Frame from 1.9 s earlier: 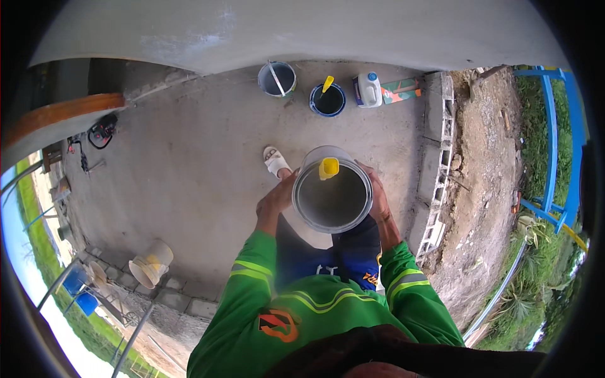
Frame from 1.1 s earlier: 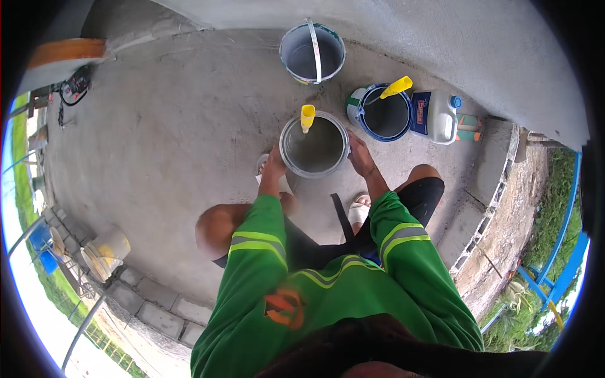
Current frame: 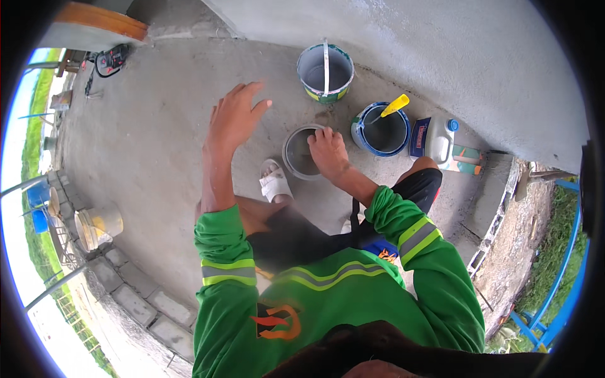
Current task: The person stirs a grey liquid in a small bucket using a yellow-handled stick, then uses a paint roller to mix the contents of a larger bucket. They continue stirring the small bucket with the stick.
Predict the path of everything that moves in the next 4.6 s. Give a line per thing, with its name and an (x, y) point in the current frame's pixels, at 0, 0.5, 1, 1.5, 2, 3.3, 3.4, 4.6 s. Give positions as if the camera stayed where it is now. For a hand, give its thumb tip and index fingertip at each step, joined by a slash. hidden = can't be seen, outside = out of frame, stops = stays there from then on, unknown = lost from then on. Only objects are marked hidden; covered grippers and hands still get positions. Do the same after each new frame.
yellow-handled bent metal stirring stick: (317, 144) (336, 156) (339, 150) (323, 154) (327, 146) (330, 147) (330, 147) (299, 151)
left hand: (271, 98)/(264, 82) (271, 90)/(264, 69) (255, 94)/(248, 74) (255, 96)/(246, 76) (254, 94)/(244, 75) (259, 100)/(248, 77) (260, 101)/(249, 78) (251, 103)/(250, 82)
right hand: (317, 150)/(315, 141) (353, 166)/(351, 159) (347, 163)/(346, 154) (330, 155)/(331, 153) (329, 152)/(330, 151) (334, 153)/(332, 149) (334, 154)/(332, 151) (308, 169)/(308, 164)

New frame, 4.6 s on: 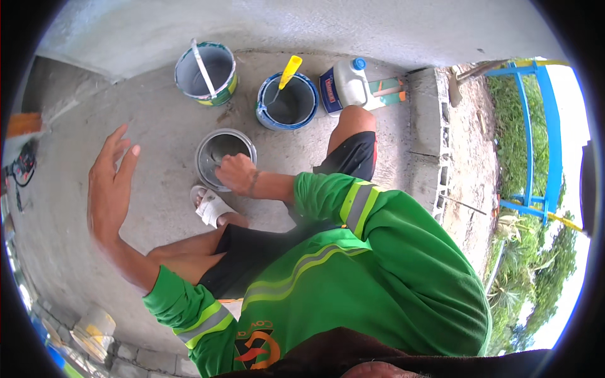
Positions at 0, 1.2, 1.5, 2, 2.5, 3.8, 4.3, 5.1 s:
yellow-handled bent metal stirring stick: (216, 164) (236, 149) (233, 169) (237, 150) (230, 152) (235, 149) (230, 151) (238, 152)
left hand: (135, 147)/(127, 125) (149, 121)/(135, 101) (147, 117)/(134, 99) (143, 123)/(131, 104) (148, 118)/(134, 99) (159, 113)/(145, 97) (159, 120)/(143, 101) (163, 116)/(146, 98)
right hand: (231, 178)/(229, 173) (241, 152)/(239, 149) (243, 167)/(243, 165) (244, 156)/(243, 154) (243, 159)/(242, 157) (240, 151)/(240, 149) (239, 154)/(238, 150) (247, 157)/(247, 154)

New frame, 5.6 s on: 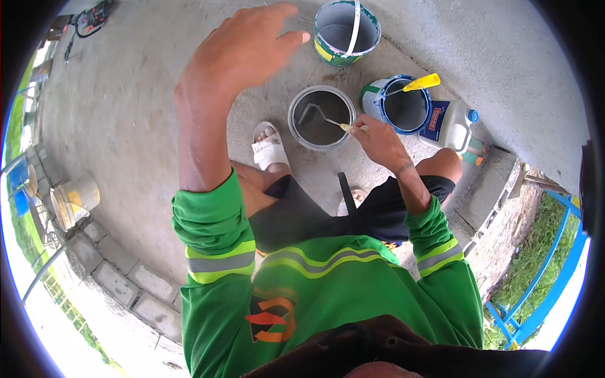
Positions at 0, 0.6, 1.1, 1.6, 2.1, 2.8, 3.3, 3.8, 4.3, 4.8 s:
yellow-handled bent metal stirring stick: (333, 122) (335, 111) (320, 113) (323, 129) (333, 111) (332, 105) (337, 111) (334, 116) (322, 115) (316, 119)
right hand: (354, 128)/(357, 128) (338, 114)/(338, 113) (325, 128)/(324, 125) (334, 135)/(334, 133) (336, 123)/(335, 120) (338, 116)/(339, 115) (337, 119)/(342, 117) (330, 129)/(333, 126) (323, 123)/(327, 117) (323, 129)/(322, 126)

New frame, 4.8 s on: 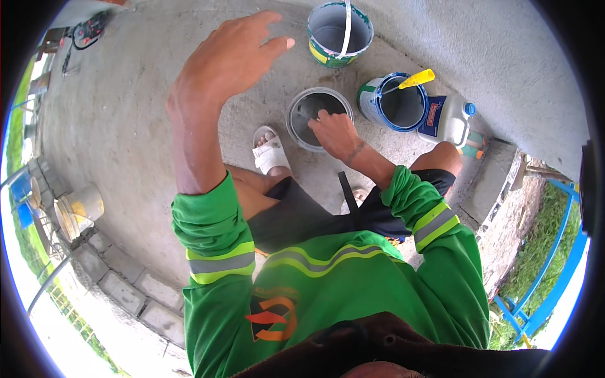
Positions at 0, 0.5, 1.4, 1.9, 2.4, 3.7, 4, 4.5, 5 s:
yellow-handled bent metal stirring stick: (314, 121) (328, 118) (350, 114) (344, 117) (346, 118) (362, 39) (362, 31) stops
yellow-handled paint roller: (401, 86) (401, 86) (401, 86) (401, 86) (401, 86) (401, 86) (401, 86) (401, 108) (411, 128)
left hand: (289, 42)/(273, 17) (294, 39)/(276, 13) (286, 42)/(271, 20) (284, 41)/(269, 19) (282, 43)/(267, 22) (283, 42)/(269, 21) (272, 44)/(262, 21) (300, 43)/(289, 21) (327, 66)/(317, 45)
right hand: (321, 130)/(320, 128) (340, 126)/(339, 120) (364, 127)/(363, 120) (360, 132)/(360, 127) (376, 139)/(373, 129) (384, 35)/(383, 38) (405, 47)/(410, 43) (409, 110)/(409, 113) (414, 163)/(421, 160)

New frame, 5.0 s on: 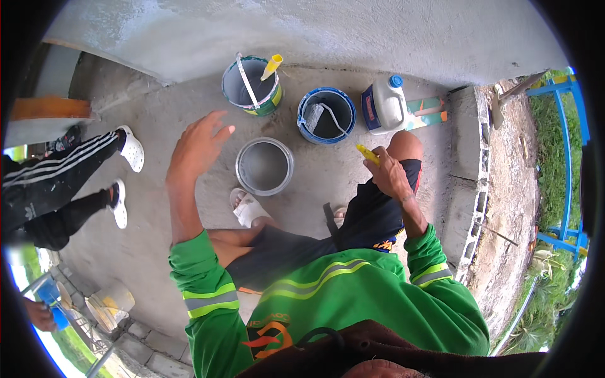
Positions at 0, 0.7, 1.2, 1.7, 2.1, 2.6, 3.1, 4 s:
yellow-handled paint roller: (342, 133) (347, 132) (361, 132) (372, 128) (369, 131) (373, 118) (346, 137) (354, 156)
left hand: (233, 127)/(224, 112) (315, 137)/(291, 129) (307, 131)/(297, 127) stops
right hand: (366, 162)/(373, 155) (364, 167)/(373, 158) (377, 169)/(385, 159) (387, 172)/(396, 161) (389, 167)/(395, 155) (397, 166)/(402, 152) (369, 174)/(373, 160) (392, 189)/(391, 173)

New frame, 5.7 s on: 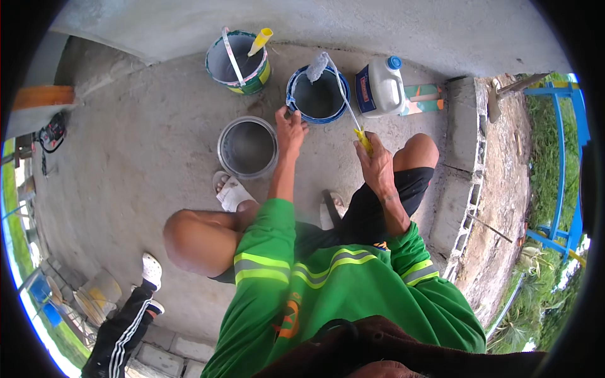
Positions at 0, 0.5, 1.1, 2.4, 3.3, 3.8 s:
yellow-handled paint roller: (345, 99) (362, 108) (355, 120) (356, 112) stops
right hand: (357, 144)/(364, 137) (378, 148)/(385, 138) (379, 157)/(384, 148) (370, 151)/(376, 144) (376, 150)/(382, 143) (386, 151)/(390, 140)

